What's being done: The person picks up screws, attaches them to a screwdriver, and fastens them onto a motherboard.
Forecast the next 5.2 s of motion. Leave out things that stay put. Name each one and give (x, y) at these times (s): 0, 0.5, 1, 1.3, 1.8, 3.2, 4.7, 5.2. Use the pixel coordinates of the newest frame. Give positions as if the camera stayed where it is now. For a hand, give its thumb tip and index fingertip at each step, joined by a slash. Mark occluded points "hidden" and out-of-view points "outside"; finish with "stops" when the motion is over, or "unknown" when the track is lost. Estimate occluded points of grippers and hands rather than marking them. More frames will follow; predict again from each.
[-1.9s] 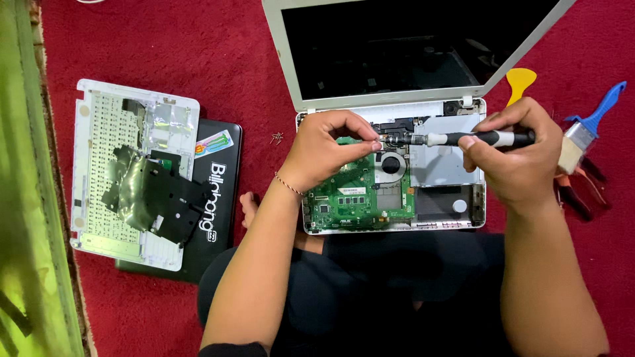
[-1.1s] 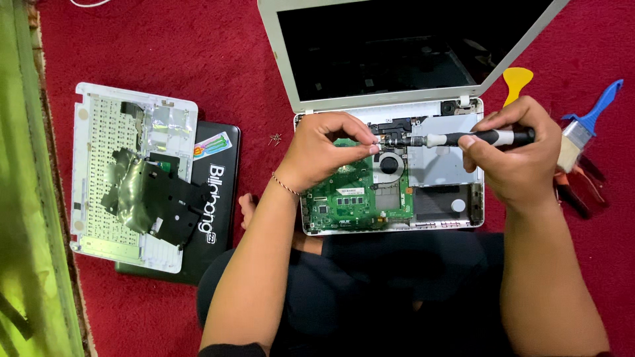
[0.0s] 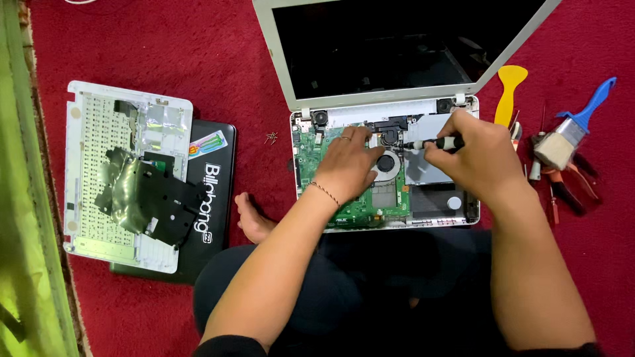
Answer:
black and white precision screwdriver: (435, 144) (430, 143) (427, 144) (425, 144) (424, 145) (406, 148) (401, 145) (402, 145)
left hand: (372, 174)/(381, 151) (373, 178)/(380, 152) (373, 177)/(380, 151) (373, 176)/(383, 149) (374, 176)/(383, 149) (406, 152)/(422, 96) (398, 150)/(412, 91) (403, 149)/(408, 90)
right hand: (427, 149)/(447, 138) (427, 146)/(436, 135) (422, 146)/(432, 135) (421, 148)/(430, 138) (421, 149)/(431, 138) (404, 152)/(420, 136) stops

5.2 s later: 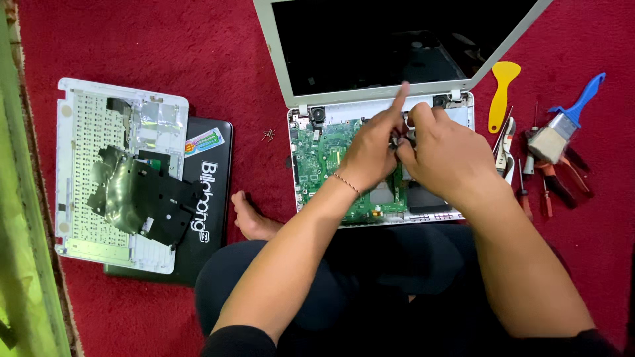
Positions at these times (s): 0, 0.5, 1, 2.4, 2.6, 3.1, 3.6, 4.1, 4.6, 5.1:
black and white precision screwdriver: (401, 140) (403, 139) (416, 136) (410, 143) (407, 139) (422, 134) (458, 128) (461, 137) (463, 137) (452, 138)
small metal screw: hidden hidden hidden hidden hidden hidden (359, 137) (378, 137) (380, 138) (407, 139)
left hand: (401, 144)/(406, 85) (400, 149)/(417, 91) (357, 144)/(373, 100) (254, 155)/(255, 138) (260, 153)/(264, 141) (278, 154)/(263, 151) (356, 145)/(352, 142) (375, 143)/(367, 133) (377, 147)/(367, 134) (394, 153)/(393, 135)
right hand: (406, 147)/(416, 129) (405, 149)/(414, 132) (410, 141)/(434, 139) (402, 144)/(430, 135) (399, 140)/(424, 131) (409, 132)/(441, 131) (454, 127)/(482, 118) (466, 134)/(497, 127) (469, 133)/(500, 126) (455, 134)/(475, 126)

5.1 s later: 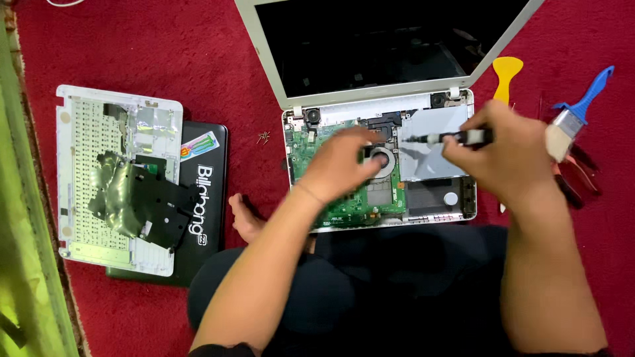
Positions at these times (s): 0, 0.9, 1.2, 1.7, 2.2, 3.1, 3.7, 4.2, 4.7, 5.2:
black and white precision screwdriver: (449, 139) (423, 148) (419, 149) (414, 155) (407, 141) (410, 135) (403, 147) (410, 154) (409, 158) (407, 159)
left hand: (388, 156)/(388, 136) (379, 174)/(387, 155) (386, 170)/(396, 148) (399, 167)/(401, 130) (414, 148)/(426, 111) (428, 152)/(424, 110) (284, 171)/(284, 161) (266, 158)/(272, 158) stops
right hand: (451, 135)/(472, 127) (424, 152)/(439, 140) (416, 148)/(442, 141) (420, 150)/(444, 151) (411, 146)/(432, 146) (427, 138)/(433, 128) (411, 150)/(429, 141) (411, 163)/(431, 142) (410, 161)/(433, 140) (405, 160)/(427, 136)

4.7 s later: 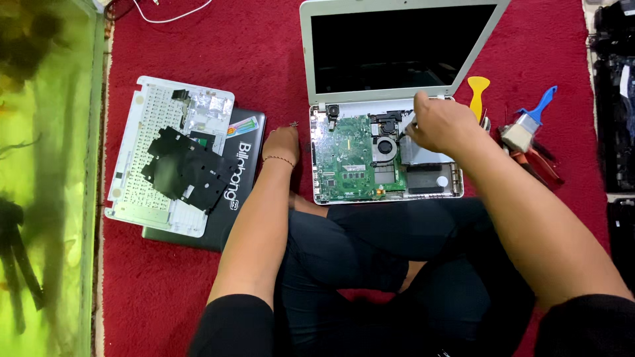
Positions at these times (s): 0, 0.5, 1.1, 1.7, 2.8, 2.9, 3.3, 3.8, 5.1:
black and white precision screwdriver: (407, 129) (405, 131) (403, 131) (432, 140) (412, 144) (412, 146) (398, 158) (395, 160) (377, 153)
small metal screw: hidden hidden hidden (359, 141) (365, 146) (365, 148) (370, 164) hidden hidden
left hand: (287, 143)/(291, 146) (289, 145)/(291, 145) (308, 141)/(309, 140) (356, 146)/(356, 138) (362, 148)/(360, 140) (364, 151)/(363, 142) (361, 180)/(365, 166) (360, 184)/(365, 172) (376, 167)/(385, 135)
right hand: (408, 129)/(424, 116) (404, 129)/(420, 114) (408, 127)/(419, 116) (428, 140)/(442, 134) (419, 144)/(433, 136) (415, 145)/(431, 138) (403, 161)/(413, 151) (398, 162)/(408, 153) (376, 160)/(388, 146)

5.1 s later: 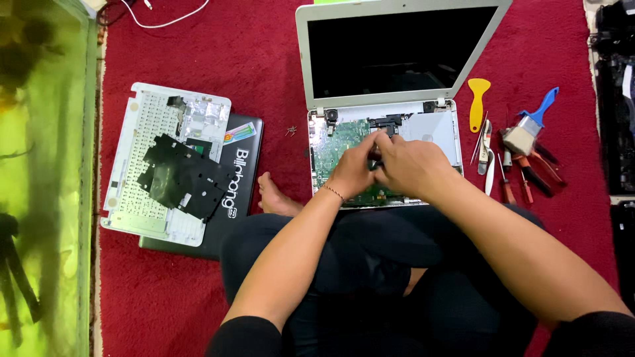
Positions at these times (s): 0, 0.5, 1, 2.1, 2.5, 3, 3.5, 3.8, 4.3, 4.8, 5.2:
black and white precision screwdriver: (377, 159) (375, 156) (375, 165) (387, 167) (381, 160) (379, 157) (381, 165) (384, 170) (377, 165) (377, 165) (419, 180)
small metal screw: hidden hidden hidden hidden hidden hidden hidden hidden hidden (342, 166) (360, 175)
left hand: (376, 171)/(385, 140) (387, 176)/(392, 130) (386, 171)/(390, 127) (281, 146)/(282, 139) (280, 155)/(278, 153) (302, 160)/(307, 161) (338, 181)/(337, 181) (349, 197)/(346, 195) (316, 180)/(316, 182) (337, 164)/(339, 162) (358, 179)/(358, 173)
right hand: (376, 166)/(389, 151) (385, 162)/(389, 137) (388, 162)/(385, 135) (386, 162)/(400, 156) (385, 161)/(401, 157) (382, 155)/(401, 151) (388, 170)/(395, 157) (387, 170)/(396, 153) (382, 162)/(389, 146) (382, 166)/(390, 156) (415, 184)/(423, 176)

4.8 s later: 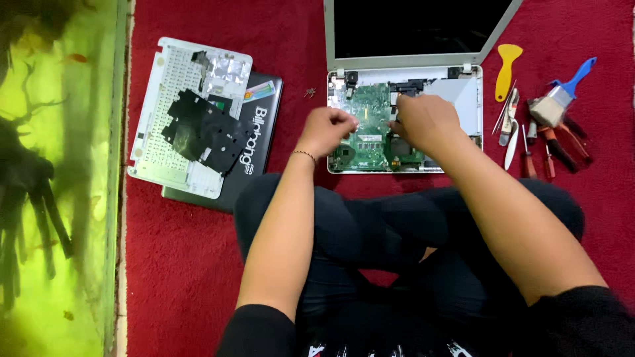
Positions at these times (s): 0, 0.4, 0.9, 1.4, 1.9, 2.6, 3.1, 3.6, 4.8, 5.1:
black and white precision screwdriver: (393, 127) (435, 140) (428, 126) (428, 127) (430, 128) (411, 158) (410, 165) (408, 166) (399, 162) (396, 159)
small metal screw: (357, 125) (375, 137) (377, 124) (378, 124) (380, 126) hidden hidden hidden hidden hidden
left hand: (353, 122)/(354, 121) (372, 140)/(373, 135) (374, 123)/(373, 114) (375, 126)/(375, 116) (375, 127)/(376, 118) (370, 163)/(375, 160) (372, 174)/(378, 171) (374, 176)/(377, 170) (401, 171)/(417, 130) (400, 169)/(414, 121)
right hand: (398, 128)/(407, 118) (431, 143)/(439, 137) (433, 128)/(444, 122) (436, 128)/(447, 121) (437, 129)/(448, 124) (418, 158)/(425, 152) (414, 167)/(421, 160) (408, 168)/(416, 160) (400, 166)/(411, 157) (395, 162)/(412, 155)

